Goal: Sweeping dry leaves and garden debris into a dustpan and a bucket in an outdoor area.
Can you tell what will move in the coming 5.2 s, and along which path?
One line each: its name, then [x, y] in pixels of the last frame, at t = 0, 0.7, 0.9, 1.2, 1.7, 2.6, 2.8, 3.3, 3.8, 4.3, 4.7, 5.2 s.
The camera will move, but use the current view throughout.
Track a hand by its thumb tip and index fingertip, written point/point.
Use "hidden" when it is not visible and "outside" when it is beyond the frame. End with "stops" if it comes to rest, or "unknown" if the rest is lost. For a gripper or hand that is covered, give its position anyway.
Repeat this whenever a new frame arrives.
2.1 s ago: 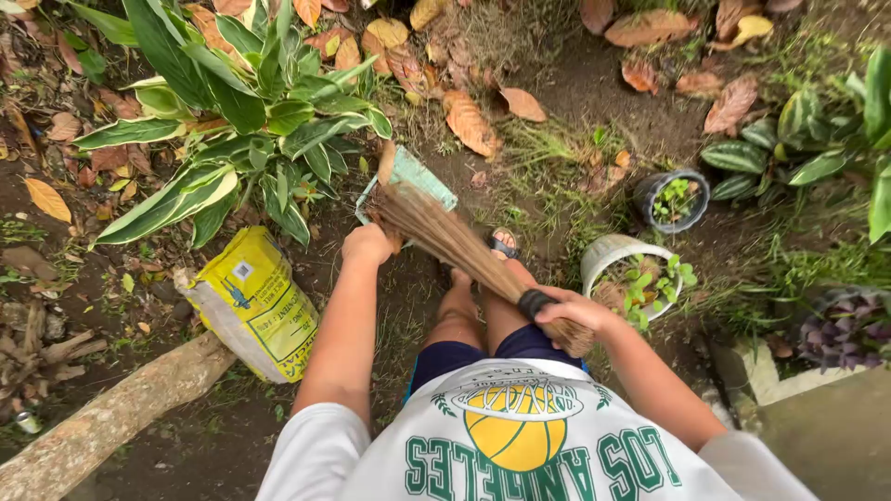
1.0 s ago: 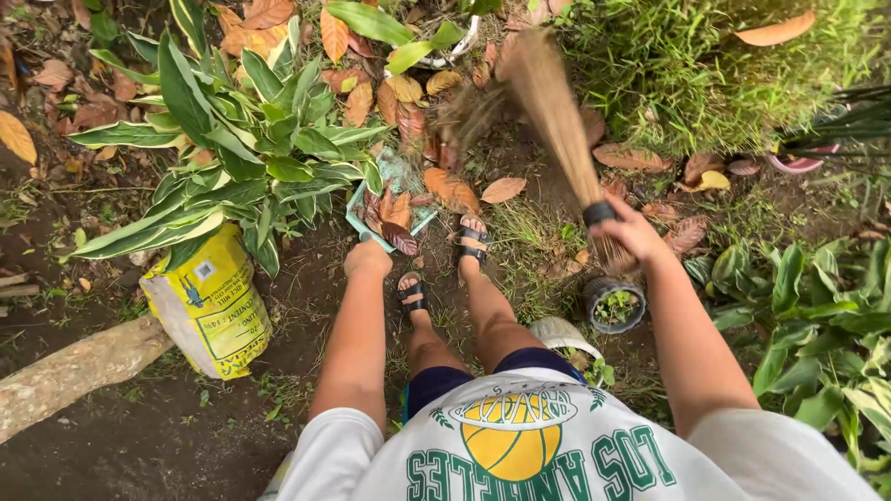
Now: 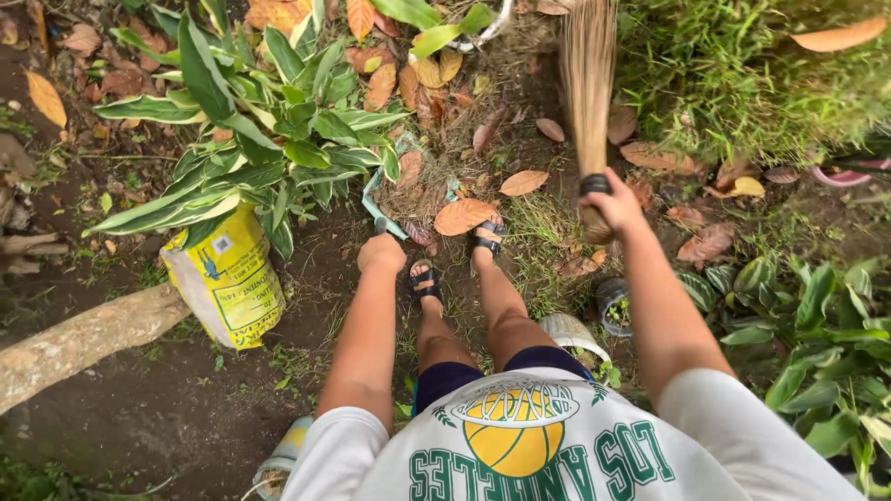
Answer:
brown stick broom: [590, 111] [555, 180] [552, 141] [440, 266] [520, 308] [500, 287] [445, 271] [464, 310] [381, 341] [431, 205] [369, 289] [420, 336]
mint green dustpan with black handle: [408, 198] [405, 217] [380, 238] [358, 248] [352, 276] [343, 282] [342, 280] [340, 276] [327, 280] [320, 270] [316, 269] [320, 286]
pile of dry leaves and grass: [429, 188] [429, 188] [429, 188] [371, 252] [349, 291] [349, 291] [349, 291] [349, 291] [335, 279] [330, 253] [326, 254] [331, 267]
left hand: [394, 255]/[389, 254] [379, 277]/[373, 273] [354, 285]/[350, 279] [347, 288]/[343, 286] [326, 312]/[324, 304] [314, 324]/[311, 318] [310, 325]/[309, 319] [301, 324]/[304, 311] [296, 329]/[297, 329] [299, 334]/[300, 334] [302, 321]/[303, 326] [319, 353]/[317, 356]
right hand: [581, 202]/[590, 171] [617, 268]/[609, 221] [553, 227]/[563, 190] [469, 334]/[471, 302] [506, 404]/[526, 363] [501, 363]/[515, 326] [453, 344]/[442, 333] [480, 399]/[491, 357] [418, 408]/[417, 373] [429, 259]/[441, 229] [401, 363]/[404, 326] [451, 416]/[459, 373]

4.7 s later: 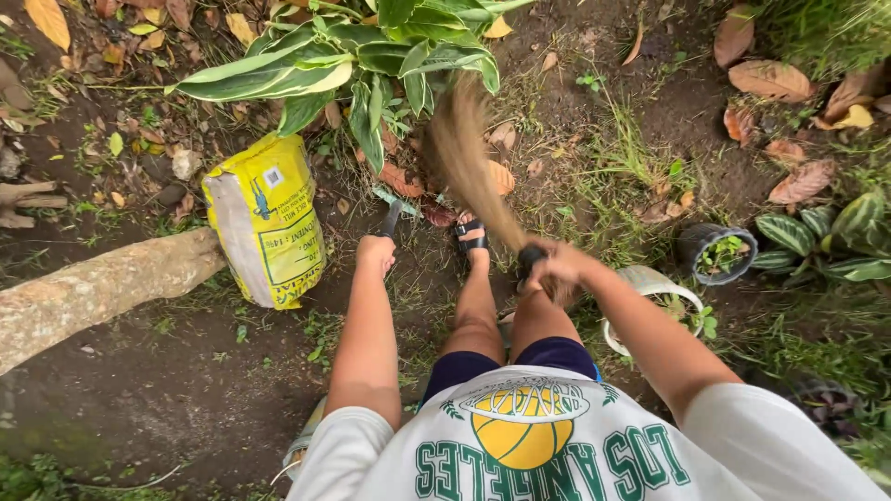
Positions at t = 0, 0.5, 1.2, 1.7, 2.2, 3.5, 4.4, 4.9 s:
brown stick broom: [487, 195] [566, 241] [638, 258] [502, 354] [382, 488] outside outside outside
mint green dustpan with black handle: [409, 181] [411, 202] [448, 274] [357, 408] outside outside outside outside
pile of dry leaves and grass: [425, 160] [427, 179] [436, 251] [337, 392] outside outside outside outside
left hand: [390, 244]/[392, 250] [407, 284]/[405, 288] [471, 382]/[468, 384] [464, 471]/[463, 471] outside outside outside outside
right hand: [534, 278]/[525, 242] [619, 330]/[608, 287] [664, 306]/[651, 294] [526, 356]/[515, 349] [377, 487]/[389, 480] outside outside outside

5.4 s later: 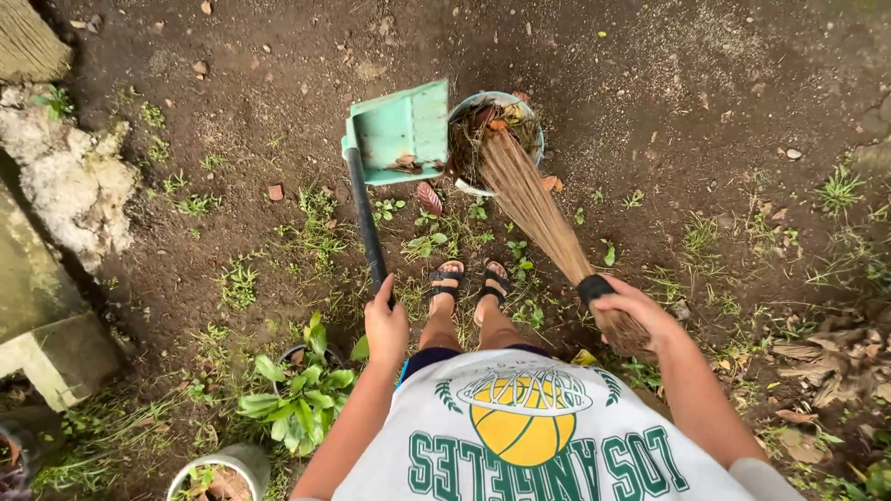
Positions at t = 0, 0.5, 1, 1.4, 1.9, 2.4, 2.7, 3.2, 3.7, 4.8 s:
brown stick broom: [554, 234] [569, 263] [531, 236] [529, 212] [541, 220] [549, 225] [539, 217] [554, 241] [401, 168] [373, 178]
mint green dustpan with black handle: [397, 136] [445, 151] [430, 101] [330, 158] [382, 219] [391, 217] [412, 218] [415, 221] [429, 184] [408, 150]
left hand: [398, 306]/[390, 276] [435, 294]/[431, 266] [432, 282]/[426, 251] [368, 297]/[359, 273] [391, 313]/[382, 297] [399, 302]/[390, 288] [410, 303]/[404, 287] [420, 300]/[424, 285] [403, 215]/[421, 234] [389, 232]/[384, 237]
right hand: [596, 303]/[590, 279] [618, 348]/[608, 313] [573, 314]/[568, 278] [566, 275]/[560, 259] [576, 265]/[571, 260] [588, 291]/[578, 264] [566, 271]/[567, 257] [610, 311]/[594, 285] [423, 258]/[426, 212] [495, 183]/[497, 185]

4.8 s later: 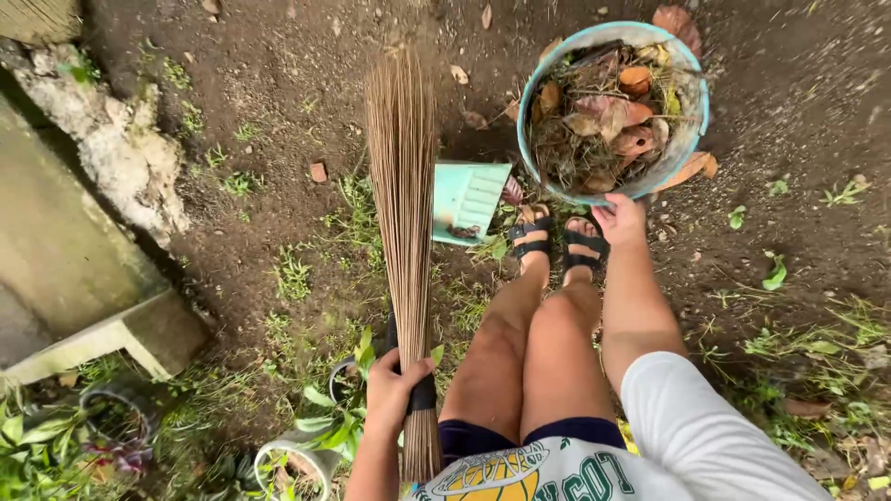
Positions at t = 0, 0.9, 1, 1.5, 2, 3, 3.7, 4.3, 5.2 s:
brown stick broom: [408, 257] [139, 365] [93, 357] outside outside outside outside outside [110, 249]
mint green dustpan with black handle: [464, 205] [150, 341] [93, 326] outside outside outside outside outside [121, 122]
light blue plastic bucket: [613, 114] [457, 118] [382, 80] outside outside outside outside outside hidden
pile of dry leaves and grass: [610, 118] [457, 104] [384, 68] outside outside outside outside outside hidden
left hand: [428, 365]/[422, 357] [237, 454]/[247, 432] [189, 434]/[206, 415] [16, 385]/[69, 380] outside outside outside outside outside/[19, 63]
right hand: [609, 194]/[610, 193] [522, 139]/[531, 133] [455, 91]/[461, 94] [15, 7]/[43, 4] outside outside outside outside [27, 238]/[72, 231]

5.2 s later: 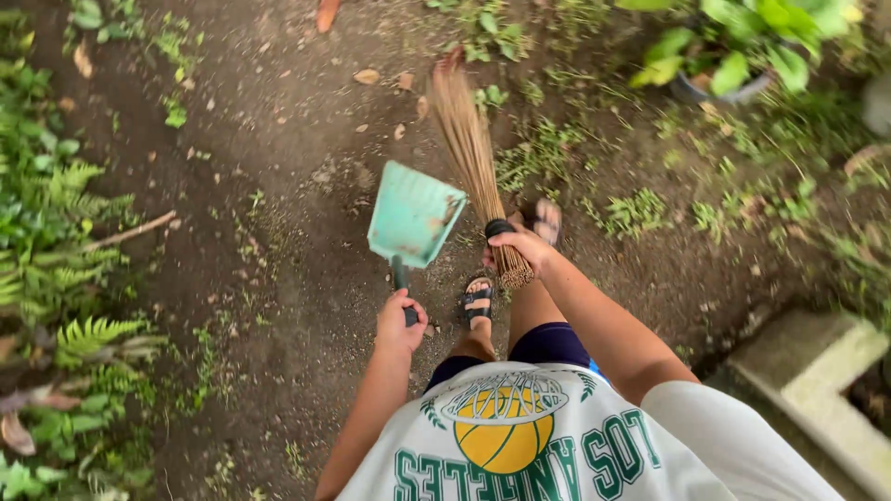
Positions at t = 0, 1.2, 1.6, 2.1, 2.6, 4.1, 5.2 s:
brown stick broom: [476, 174] outside [394, 57] [330, 65] outside outside outside
mint green dustpan with black handle: [414, 218] [363, 133] [333, 146] [317, 143] [287, 62] outside outside
left hand: [410, 298]/[404, 288] [373, 197]/[366, 200] [336, 199]/[333, 202] [318, 198]/[316, 200] [282, 126]/[280, 128] outside outside
right hand: [492, 238]/[490, 226] [482, 41]/[496, 35] [419, 74]/[424, 86] [361, 86]/[367, 93] outside outside outside

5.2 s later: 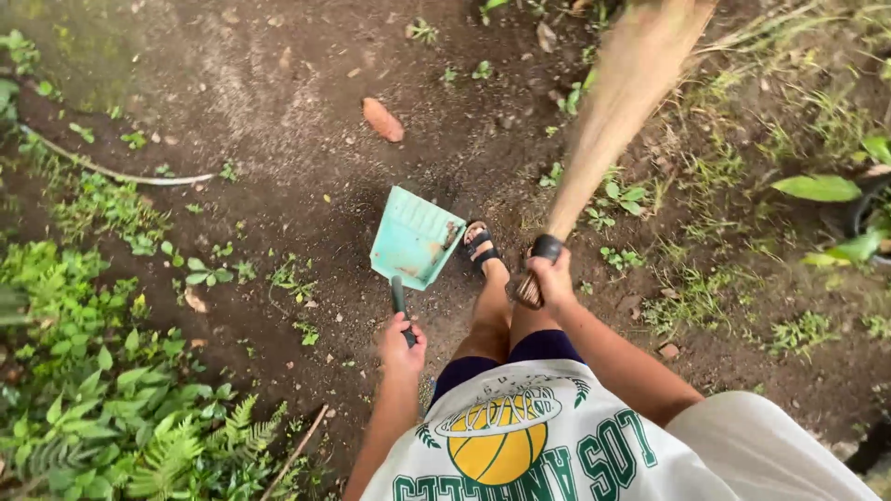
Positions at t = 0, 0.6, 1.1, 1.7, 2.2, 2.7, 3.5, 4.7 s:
brown stick broom: [592, 153] [456, 133] [586, 68] [659, 10] outside outside outside outside
mint green dustpan with black handle: [416, 241] [417, 248] [460, 180] [541, 111] [575, 87] [635, 40] outside outside
left hand: [406, 325]/[400, 316] [404, 333]/[401, 326] [434, 262]/[429, 253] [502, 195]/[494, 187] [525, 157]/[516, 150] [579, 98]/[572, 92] outside outside
right hand: [532, 260]/[549, 247] [480, 173]/[471, 180] [570, 158]/[563, 156] [618, 109]/[610, 113] [760, 101]/[756, 94] outside outside outside

